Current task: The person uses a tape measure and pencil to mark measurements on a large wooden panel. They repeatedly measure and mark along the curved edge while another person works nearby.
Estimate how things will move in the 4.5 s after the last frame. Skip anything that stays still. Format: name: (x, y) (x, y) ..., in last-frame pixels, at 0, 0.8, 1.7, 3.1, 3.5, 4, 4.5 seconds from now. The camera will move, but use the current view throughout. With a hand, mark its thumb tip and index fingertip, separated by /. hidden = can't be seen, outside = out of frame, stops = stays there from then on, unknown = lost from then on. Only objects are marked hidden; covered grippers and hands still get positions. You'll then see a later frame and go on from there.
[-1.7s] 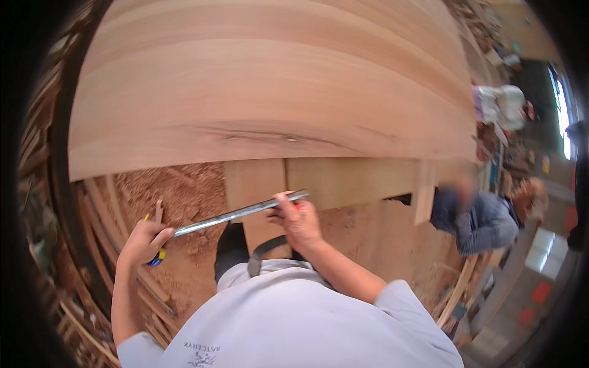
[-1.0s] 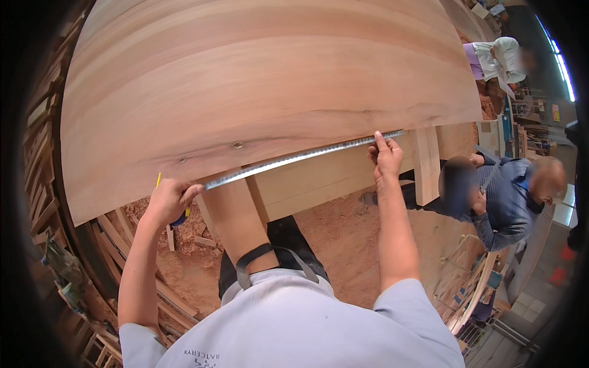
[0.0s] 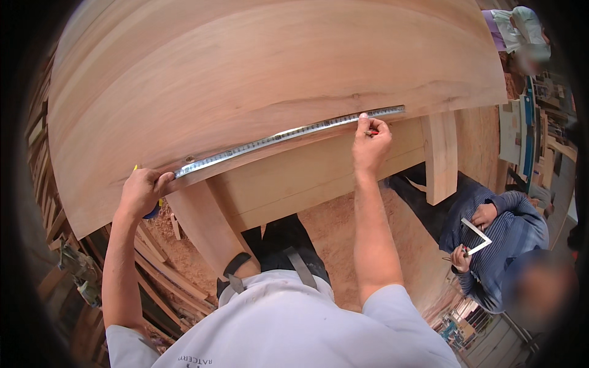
blue and yellow tape measure: (152, 211) (137, 215) (142, 210) (143, 207) (140, 213) (147, 210) (99, 234)
left hand: (171, 174)/(167, 180) (151, 185)/(146, 197) (153, 182)/(145, 197) (152, 182)/(145, 198) (160, 179)/(158, 178) (134, 198)/(128, 208) (98, 218)/(94, 229)
right hand: (361, 112)/(366, 124) (354, 115)/(356, 128) (353, 116)/(356, 128) (351, 116)/(353, 128) (353, 114)/(355, 123) (379, 104)/(379, 114) (388, 102)/(392, 117)

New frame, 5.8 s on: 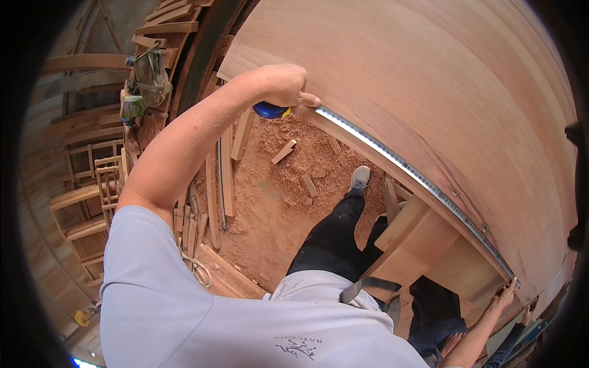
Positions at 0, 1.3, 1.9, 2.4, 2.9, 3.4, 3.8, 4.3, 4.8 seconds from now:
blue and yellow tape measure: (271, 109) (271, 108) (277, 107) (275, 108) (261, 105) (291, 117) (316, 134) (305, 127) (270, 98)
left hand: (319, 105)/(287, 104) (320, 105)/(289, 104) (322, 106)/(290, 103) (321, 106)/(290, 107) (313, 98)/(296, 102) (298, 89)/(276, 96) (290, 85)/(270, 92) (298, 88)/(279, 95) (317, 97)/(291, 98)
right hand: (517, 276)/(511, 284) (517, 276)/(511, 282) (518, 276)/(512, 284) (518, 275)/(512, 282) (514, 273)/(507, 279) (509, 269)/(504, 272) (508, 266)/(502, 269) (508, 265)/(502, 267) (512, 269)/(507, 271)

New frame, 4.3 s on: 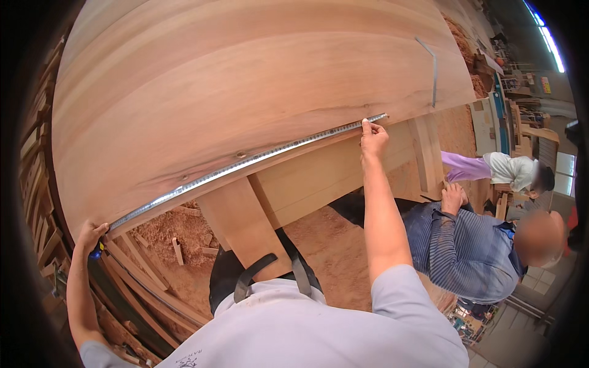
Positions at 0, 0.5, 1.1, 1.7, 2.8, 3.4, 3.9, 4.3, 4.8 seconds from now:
blue and yellow tape measure: (97, 250) (104, 243) (105, 243) (121, 242) (123, 246) (94, 251) (93, 254) (99, 248) (100, 247)
right hand: (363, 119)/(365, 126) (378, 113)/(378, 120) (378, 111)/(379, 119) (388, 109)/(391, 119) (391, 117)/(391, 123) (374, 117)/(374, 122) (392, 117)/(388, 121) (239, 180)/(237, 177) (389, 128)/(396, 123)

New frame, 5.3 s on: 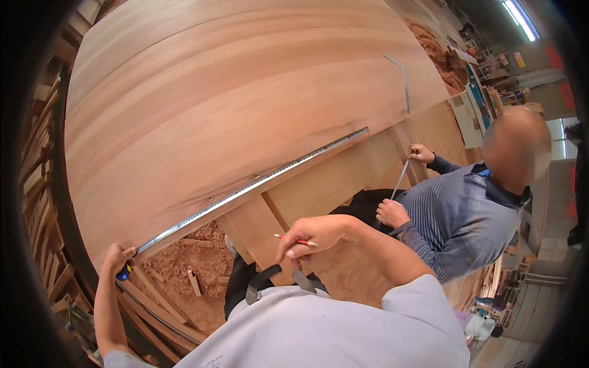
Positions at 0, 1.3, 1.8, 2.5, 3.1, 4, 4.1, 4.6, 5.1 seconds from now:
blue and yellow tape measure: (123, 272) (126, 270) (126, 271) (125, 270) (123, 267) (126, 264) stops
red pencil: (297, 241) hidden hidden (308, 213) (319, 221) (302, 249) (305, 245) (311, 261) (317, 257)
left hand: (135, 248)/(133, 261) (136, 249)/(133, 260) (137, 249)/(132, 259) (138, 245)/(135, 256) (138, 242)/(132, 257) (139, 242)/(134, 255) (138, 241)/(134, 252) (137, 239)/(132, 249) (137, 247)/(139, 244)
right hand: (289, 241)/(281, 240) (359, 135)/(358, 142) (362, 127)/(362, 135) (316, 204)/(302, 201) (315, 218)/(308, 221) (296, 262)/(301, 243) (297, 261)/(301, 242) (310, 251)/(303, 250) (315, 250)/(308, 255)

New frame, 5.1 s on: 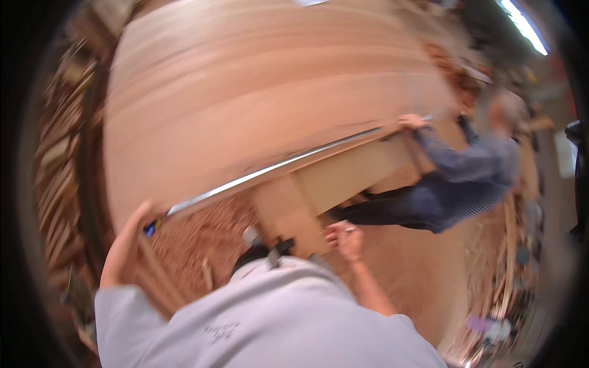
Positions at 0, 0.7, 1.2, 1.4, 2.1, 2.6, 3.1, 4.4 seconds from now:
red pencil: (339, 232) (348, 225) (344, 217) (346, 219) (348, 224) (339, 220) (340, 226) (336, 226)
left hand: (164, 216)/(166, 214) (175, 208)/(160, 216) (174, 209)/(158, 218) (174, 209)/(158, 217) (175, 206)/(164, 212) (166, 212)/(155, 219) stops
right hand: (338, 222)/(331, 229) (348, 212)/(348, 226) (341, 206)/(338, 219) (343, 209)/(340, 221) (340, 216)/(339, 227) (334, 215)/(329, 217) (330, 220)/(327, 222) (326, 223)/(324, 225)

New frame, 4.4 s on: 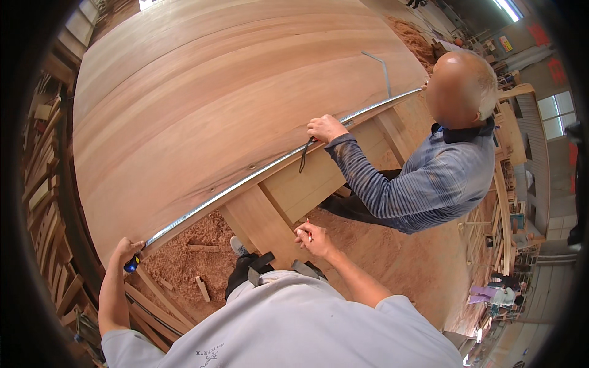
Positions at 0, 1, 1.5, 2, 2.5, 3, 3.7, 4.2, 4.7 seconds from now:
blue and yellow tape measure: (132, 264) (132, 265) (133, 267) (129, 270) (125, 272) stops
red pencil: (309, 232) (310, 228) (316, 204) (332, 182) (327, 185) (325, 187) (330, 186) stops
left hand: (142, 243)/(137, 254) (145, 242)/(139, 255) (143, 244)/(140, 257) (139, 247)/(138, 260) (134, 250)/(133, 262) stops
right hand: (299, 231)/(297, 232) (296, 220)/(289, 225) (307, 198)/(306, 198) (323, 179)/(323, 177) (321, 181)/(319, 178) (318, 183)/(316, 181) (322, 180)/(321, 179) (326, 183)/(323, 182) (329, 183)/(326, 183)

